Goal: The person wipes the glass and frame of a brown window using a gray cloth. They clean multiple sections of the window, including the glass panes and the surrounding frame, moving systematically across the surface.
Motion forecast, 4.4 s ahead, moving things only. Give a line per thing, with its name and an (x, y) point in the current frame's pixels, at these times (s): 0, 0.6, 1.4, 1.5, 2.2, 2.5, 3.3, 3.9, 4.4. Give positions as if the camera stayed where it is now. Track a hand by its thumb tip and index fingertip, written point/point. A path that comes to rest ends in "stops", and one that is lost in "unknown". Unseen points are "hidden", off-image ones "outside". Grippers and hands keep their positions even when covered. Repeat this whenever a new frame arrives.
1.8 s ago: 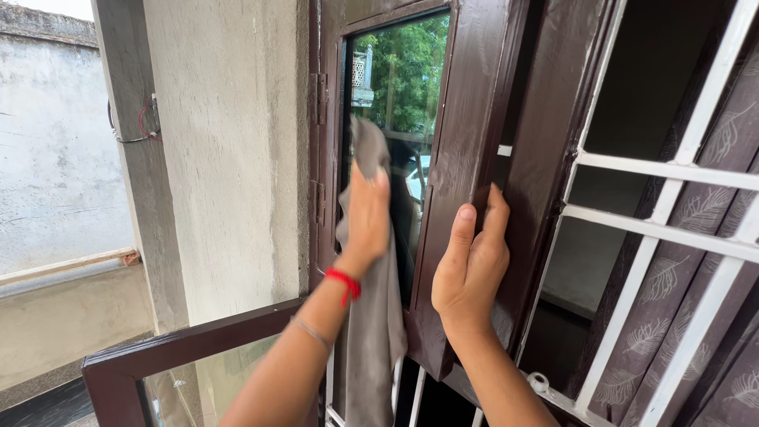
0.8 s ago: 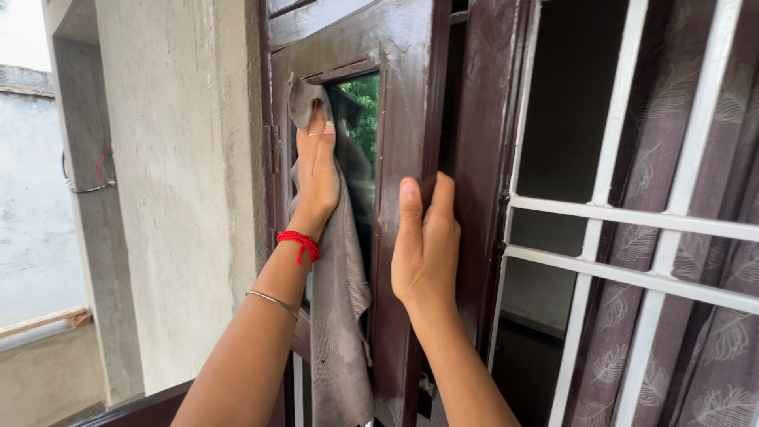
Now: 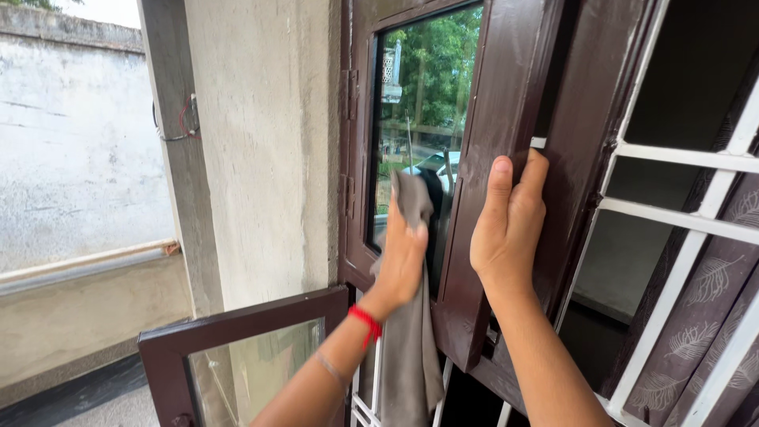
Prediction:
gray cloth: (409, 320) (401, 304) (399, 274) (399, 266) (391, 273) (430, 345) (353, 348) (366, 368) (375, 356)
brown window shutter with reflective glass: (425, 154) (428, 145) (424, 142) (425, 142) (418, 139) (412, 165) (405, 182) (404, 195) (410, 205)
left hand: (420, 228)/(396, 189) (422, 230)/(409, 194) (417, 187)/(404, 156) (414, 169)/(404, 139) (398, 163)/(383, 132) (446, 229)/(434, 184) (411, 292)/(413, 283) (382, 263)/(381, 258) (380, 256)/(380, 252)
right hand: (504, 161)/(505, 151) (508, 170)/(508, 158) (506, 168)/(504, 160) (505, 168)/(504, 160) (498, 163)/(497, 151) (500, 171)/(501, 156) (506, 179)/(504, 168) (504, 189)/(503, 176) (485, 199)/(505, 181)

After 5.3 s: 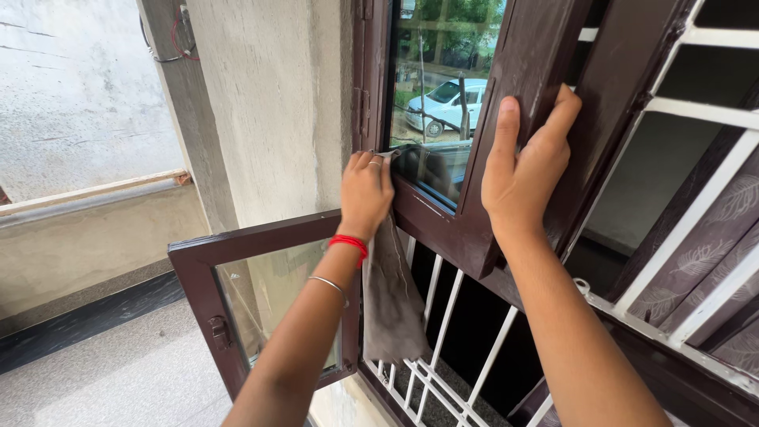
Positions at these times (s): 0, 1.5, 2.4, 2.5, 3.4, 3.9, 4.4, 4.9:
gray cloth: (389, 270) (361, 255) (371, 154) (383, 146) (457, 144) (457, 32) (409, 83) outside
brown window shutter with reflective glass: (441, 85) (438, 98) (438, 98) (438, 98) (450, 75) (462, 40) (460, 42) (468, 35)
left hand: (386, 160)/(384, 165) (323, 115)/(349, 119) (354, 143)/(342, 119) (372, 134)/(350, 108) (451, 162)/(459, 135) (445, 36)/(447, 6) (399, 84)/(403, 63) outside
right hand: (510, 101)/(537, 89) (369, 216)/(375, 152) (424, 160)/(418, 123) (477, 119)/(481, 87) (534, 96)/(549, 71) (530, 93)/(540, 71) (533, 95)/(538, 74) (539, 99)/(545, 73)

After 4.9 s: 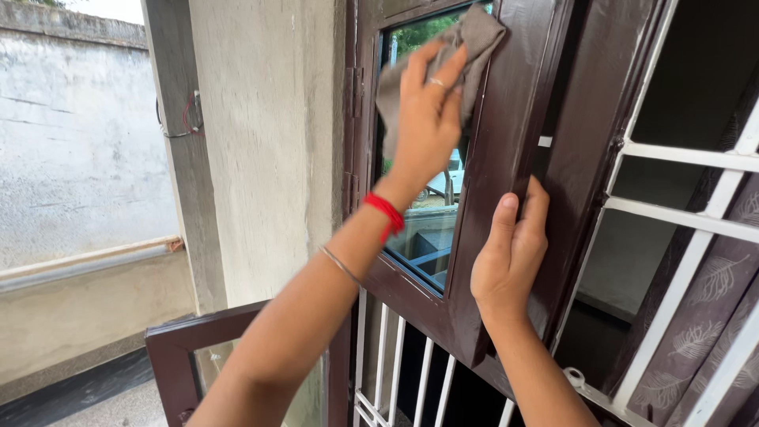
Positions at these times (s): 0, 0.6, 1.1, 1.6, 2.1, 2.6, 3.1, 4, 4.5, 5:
gray cloth: (445, 69) (380, 60) (402, 69) (438, 72) (402, 242) (429, 194) (426, 147) (414, 268) (438, 198) (444, 270)
brown window shutter with reflective glass: (427, 148) (451, 149) (467, 145) (462, 150) (434, 151) (433, 152) (435, 153) (409, 173) (396, 175) (401, 180)
left hand: (446, 88)/(454, 53) (390, 35)/(375, 29) (399, 42)/(393, 39) (458, 91)/(459, 58) (410, 253)/(423, 237) (437, 210)/(443, 189) (439, 170)/(443, 150) (425, 291)/(438, 266) (443, 228)/(470, 185) (446, 284)/(476, 248)
right hand: (509, 197)/(514, 170) (502, 196)/(509, 172) (507, 198)/(506, 172) (515, 197)/(518, 171) (515, 198)/(516, 174) (511, 200)/(512, 177) (511, 199)/(514, 175) (502, 199)/(508, 176) (516, 166)/(494, 183) (531, 165)/(503, 148)

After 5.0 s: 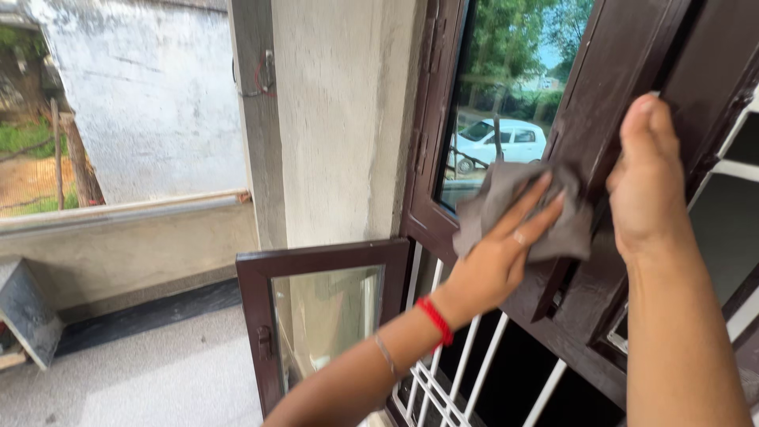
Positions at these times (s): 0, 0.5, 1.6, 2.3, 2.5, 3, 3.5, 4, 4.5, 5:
gray cloth: (524, 213) outside (471, 218) (460, 226) (412, 194) (453, 239) (439, 120) (418, 219) (411, 175) (432, 233)
brown window shutter with reflective glass: (512, 104) (493, 104) (508, 89) (502, 109) (501, 110) (496, 103) (517, 103) (514, 124) (515, 113) (520, 100)
left hand: (522, 229)/(565, 192) (584, 9)/outside (488, 242)/(506, 208) (461, 248)/(473, 220) (430, 201)/(425, 180) (475, 255)/(474, 219) (444, 129)/(433, 91) (424, 228)/(418, 192) (420, 192)/(421, 150) (438, 252)/(450, 215)
right hand: (651, 101)/(612, 86) (612, 102)/(601, 89) (521, 152)/(607, 105) (538, 162)/(588, 106) (542, 173)/(579, 113) (539, 175)/(551, 125) (549, 181)/(550, 134) (555, 182)/(552, 139) (552, 181)/(546, 143) (551, 176)/(545, 142)

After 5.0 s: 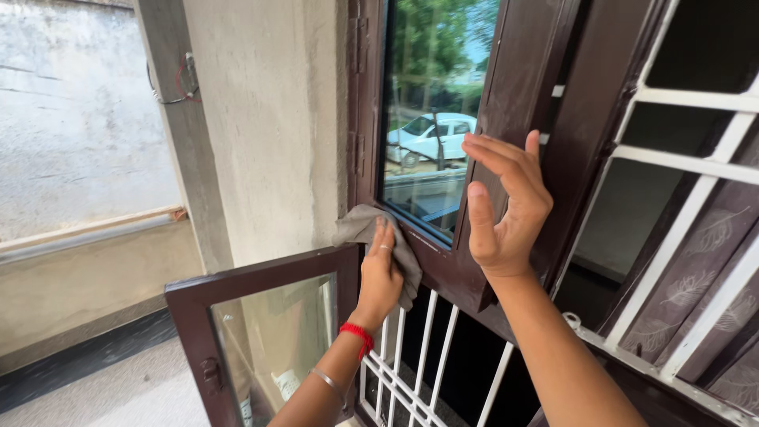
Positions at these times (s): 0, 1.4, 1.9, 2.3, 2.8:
gray cloth: (379, 243) (402, 267) (445, 264) (458, 321) (522, 365)
brown window shutter with reflective glass: (436, 113) (421, 136) (400, 127) (387, 127) (387, 127)
left hand: (388, 261)/(395, 223) (403, 293)/(426, 262) (432, 298)/(469, 257) (429, 300)/(464, 263) (500, 336)/(537, 279)
right hand: (473, 183)/(466, 151) (478, 179)/(466, 163) (603, 99)/(530, 108) (522, 174)/(514, 170) (521, 298)/(549, 259)

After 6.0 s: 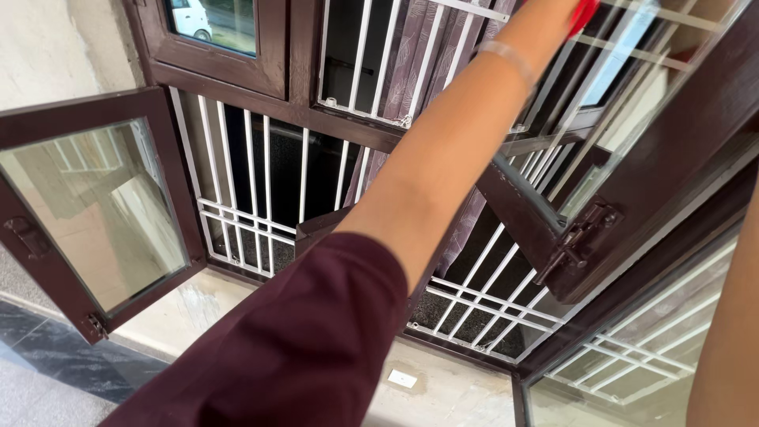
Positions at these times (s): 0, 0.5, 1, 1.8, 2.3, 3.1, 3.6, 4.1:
gray cloth: hidden hidden outside outside outside (596, 73) outside (562, 73)
brown window shutter with clear glass and handle: hidden hidden hidden (627, 52) (639, 33) stops

